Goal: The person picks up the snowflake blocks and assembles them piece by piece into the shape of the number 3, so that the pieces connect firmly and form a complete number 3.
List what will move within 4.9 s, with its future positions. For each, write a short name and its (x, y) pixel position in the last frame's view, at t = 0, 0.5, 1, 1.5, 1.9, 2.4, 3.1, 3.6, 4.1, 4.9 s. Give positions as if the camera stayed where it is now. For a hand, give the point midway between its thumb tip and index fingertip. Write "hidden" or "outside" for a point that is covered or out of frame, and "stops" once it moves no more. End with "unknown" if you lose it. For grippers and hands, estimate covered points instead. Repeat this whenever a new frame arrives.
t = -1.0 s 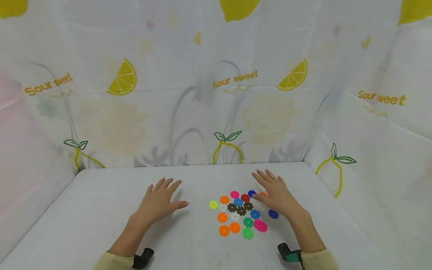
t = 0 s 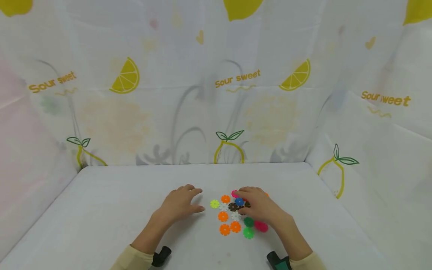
yellow snowflake block: (215, 204) (215, 204) (215, 204) (214, 207) (213, 207) (211, 207) (211, 202) (214, 198) (218, 193) (219, 190)
white snowflake block: (235, 216) (235, 216) (235, 216) (235, 216) (233, 218) (235, 218) (233, 206) (230, 197) (227, 191) (226, 188)
left hand: (199, 202) (205, 205) (210, 207) (209, 210) (209, 210) (207, 207) (206, 202) (209, 199) (213, 192) (214, 191)
right hand: (233, 204) (230, 213) (230, 218) (232, 221) (232, 221) (232, 219) (229, 207) (227, 199) (224, 193) (224, 191)

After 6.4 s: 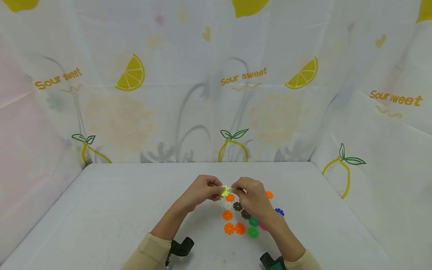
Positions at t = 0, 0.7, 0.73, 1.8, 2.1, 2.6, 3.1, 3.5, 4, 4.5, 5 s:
brown snowflake block: (246, 214) (246, 214) (246, 214) (246, 214) (246, 214) (244, 215) (242, 209) (240, 201) (238, 194) (238, 187) (236, 186)
right hand: (228, 192) (227, 189) (228, 189) (239, 212) (240, 215) (241, 215) (237, 208) (236, 202) (235, 195) (235, 189) (234, 187)

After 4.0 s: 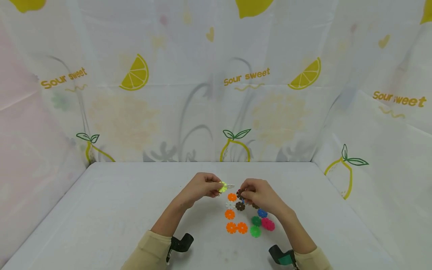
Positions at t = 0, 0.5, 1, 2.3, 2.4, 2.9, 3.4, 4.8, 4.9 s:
yellow snowflake block: (223, 187) (223, 187) (225, 187) (226, 188) (225, 189) (221, 193) (217, 196) (213, 193) (213, 193)
white snowflake block: (230, 186) (231, 186) (232, 186) (231, 185) (231, 186) (228, 189) (225, 191) (220, 189) (220, 189)
brown snowflake block: (241, 194) (240, 187) (239, 186) (238, 181) (238, 182) (234, 185) (231, 187) (226, 184) (226, 184)
right hand: (237, 195) (237, 188) (237, 187) (237, 181) (237, 181) (234, 184) (230, 186) (234, 208) (234, 210)

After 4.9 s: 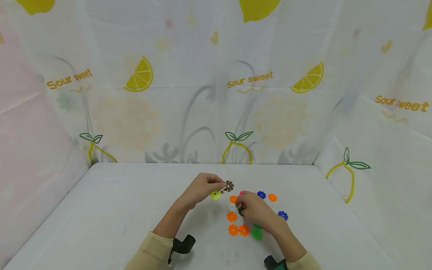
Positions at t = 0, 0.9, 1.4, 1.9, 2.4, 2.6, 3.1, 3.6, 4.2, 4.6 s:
brown snowflake block: (242, 210) (243, 212) (242, 200) (239, 195) (240, 190) stops
right hand: (236, 212) (240, 212) (238, 201) (238, 197) (237, 193) stops

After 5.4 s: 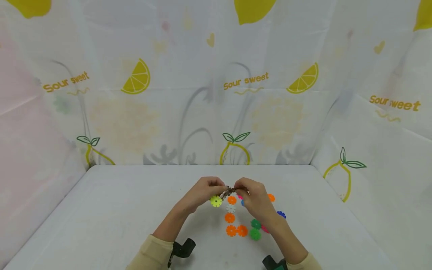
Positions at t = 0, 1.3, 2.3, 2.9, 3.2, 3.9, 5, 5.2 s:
brown snowflake block: hidden (255, 208) (253, 208) (248, 206) (246, 201) (243, 192) (238, 190) (238, 190)
right hand: (231, 192) (240, 191) (249, 210) (244, 208) (240, 203) (238, 193) (234, 190) (234, 190)

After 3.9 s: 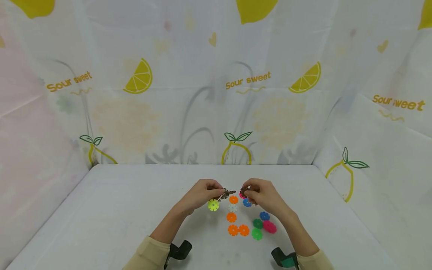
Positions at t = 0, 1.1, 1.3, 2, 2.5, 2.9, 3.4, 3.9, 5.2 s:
yellow snowflake block: (213, 205) (215, 206) (215, 206) (215, 205) (218, 205) (219, 208) (216, 206) (217, 214) (211, 215)
white snowflake block: (220, 198) (221, 200) (222, 199) (222, 198) (223, 198) (223, 199) (220, 198) (219, 206) (213, 206)
brown snowflake block: (224, 194) (226, 194) (226, 194) (226, 193) (228, 192) (227, 192) (225, 191) (222, 197) (215, 198)
brown snowflake block: (232, 192) (233, 192) (232, 192) (232, 190) (234, 189) (233, 188) (231, 188) (228, 193) (221, 192)
brown snowflake block: (244, 191) (240, 190) (240, 189) (239, 188) (240, 185) (238, 184) (237, 185) (234, 189) (227, 187)
right hand: (240, 193) (236, 190) (236, 189) (235, 188) (236, 185) (236, 183) (236, 184) (232, 187) (229, 200)

